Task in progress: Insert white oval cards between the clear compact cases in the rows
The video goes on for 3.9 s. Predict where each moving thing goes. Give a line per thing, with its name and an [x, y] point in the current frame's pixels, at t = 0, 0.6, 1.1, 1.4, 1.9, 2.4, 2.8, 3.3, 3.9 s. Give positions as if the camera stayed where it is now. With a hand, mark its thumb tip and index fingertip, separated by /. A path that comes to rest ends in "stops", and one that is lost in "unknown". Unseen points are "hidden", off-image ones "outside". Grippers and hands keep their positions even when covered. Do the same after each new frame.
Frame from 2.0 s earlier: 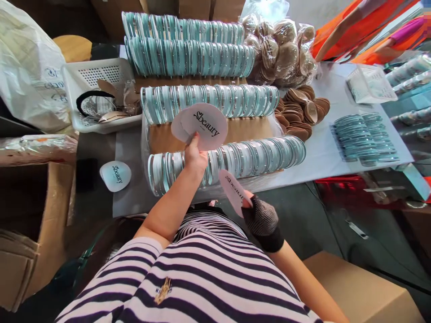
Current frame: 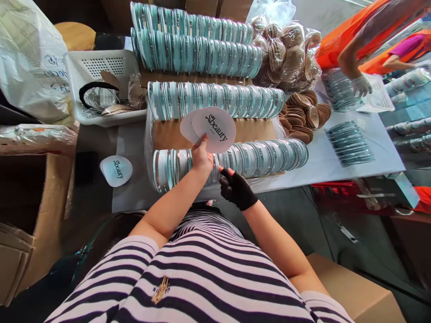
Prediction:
stack of white oval cards: [208, 130] [205, 135] [177, 129] [178, 130] [178, 130] [180, 130] [185, 132] [159, 126] [165, 128]
white oval card: hidden [219, 140] [216, 193] [210, 185] [207, 175] hidden hidden hidden hidden
white oval card: hidden hidden hidden hidden hidden hidden [195, 132] [207, 195] [194, 180]
left hand: [206, 136]/[203, 129] [215, 142]/[213, 138] [180, 134]/[175, 127] [180, 134]/[175, 127] [180, 135]/[176, 128] [184, 135]/[180, 128] [193, 141]/[189, 136] [159, 131]/[157, 126] [165, 133]/[166, 131]
right hand: [223, 175]/[215, 173] [228, 152]/[229, 145] [226, 206]/[224, 203] [214, 194]/[215, 185] [212, 179]/[213, 178] [203, 179]/[198, 175] [208, 153]/[210, 136] [216, 200]/[217, 185] [198, 184]/[199, 184]

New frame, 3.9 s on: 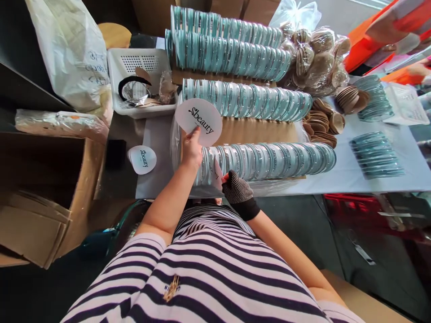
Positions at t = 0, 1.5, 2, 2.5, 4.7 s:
stack of white oval cards: [199, 121] [187, 122] [188, 117] [204, 134] hidden
left hand: [199, 126]/[199, 124] [185, 128]/[182, 122] [184, 120]/[186, 115] [196, 148]/[205, 150] [186, 159]/[195, 153]
right hand: [223, 178]/[223, 178] [215, 168]/[212, 165] unknown

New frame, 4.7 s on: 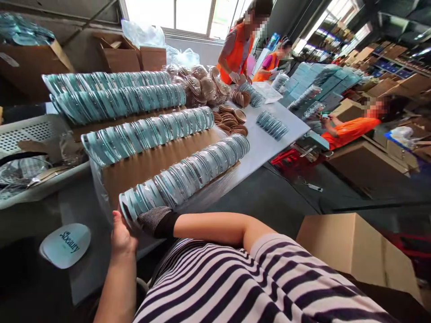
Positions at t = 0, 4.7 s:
row of clear compact cases: [154, 132] [169, 127]
cardboard tray with plastic liner: [165, 160] [195, 161]
left hand: [115, 212]/[125, 199] [191, 183]/[191, 179]
right hand: [130, 231]/[137, 230] [229, 136]/[224, 134]

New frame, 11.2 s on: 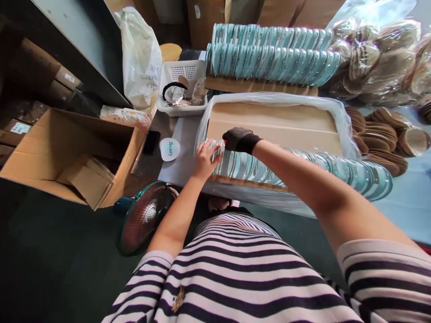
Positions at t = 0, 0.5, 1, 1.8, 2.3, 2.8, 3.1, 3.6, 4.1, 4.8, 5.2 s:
left hand: [221, 155]/[220, 147] [220, 155]/[219, 145] [238, 161]/[237, 149] [256, 169]/[256, 153] [255, 168]/[255, 154] [270, 171]/[274, 156] [272, 171]/[276, 156] [272, 171]/[276, 157] [294, 177]/[298, 161] stops
right hand: [226, 148]/[226, 146] [226, 180]/[226, 182] [242, 145]/[241, 144] [262, 149]/[262, 149] [260, 174]/[260, 174] [285, 156]/[284, 155] [275, 151]/[273, 149] [266, 191]/[263, 189] [300, 154]/[297, 153] [296, 184]/[295, 185] [291, 190]/[291, 190]

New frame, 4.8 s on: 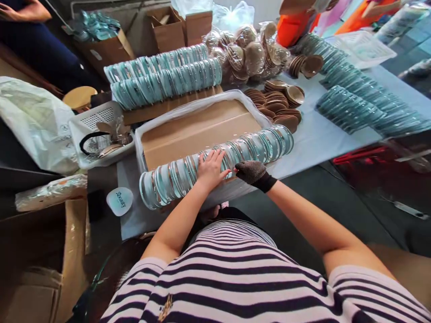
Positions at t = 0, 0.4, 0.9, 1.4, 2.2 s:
left hand: [228, 168]/[224, 152] [229, 168]/[224, 152] [244, 163]/[237, 148] [242, 162]/[236, 147] [245, 162]/[241, 147]
right hand: [235, 169]/[237, 170] [235, 176]/[238, 175] [239, 144]/[234, 141] [237, 141]/[236, 141] [253, 163]/[252, 164]

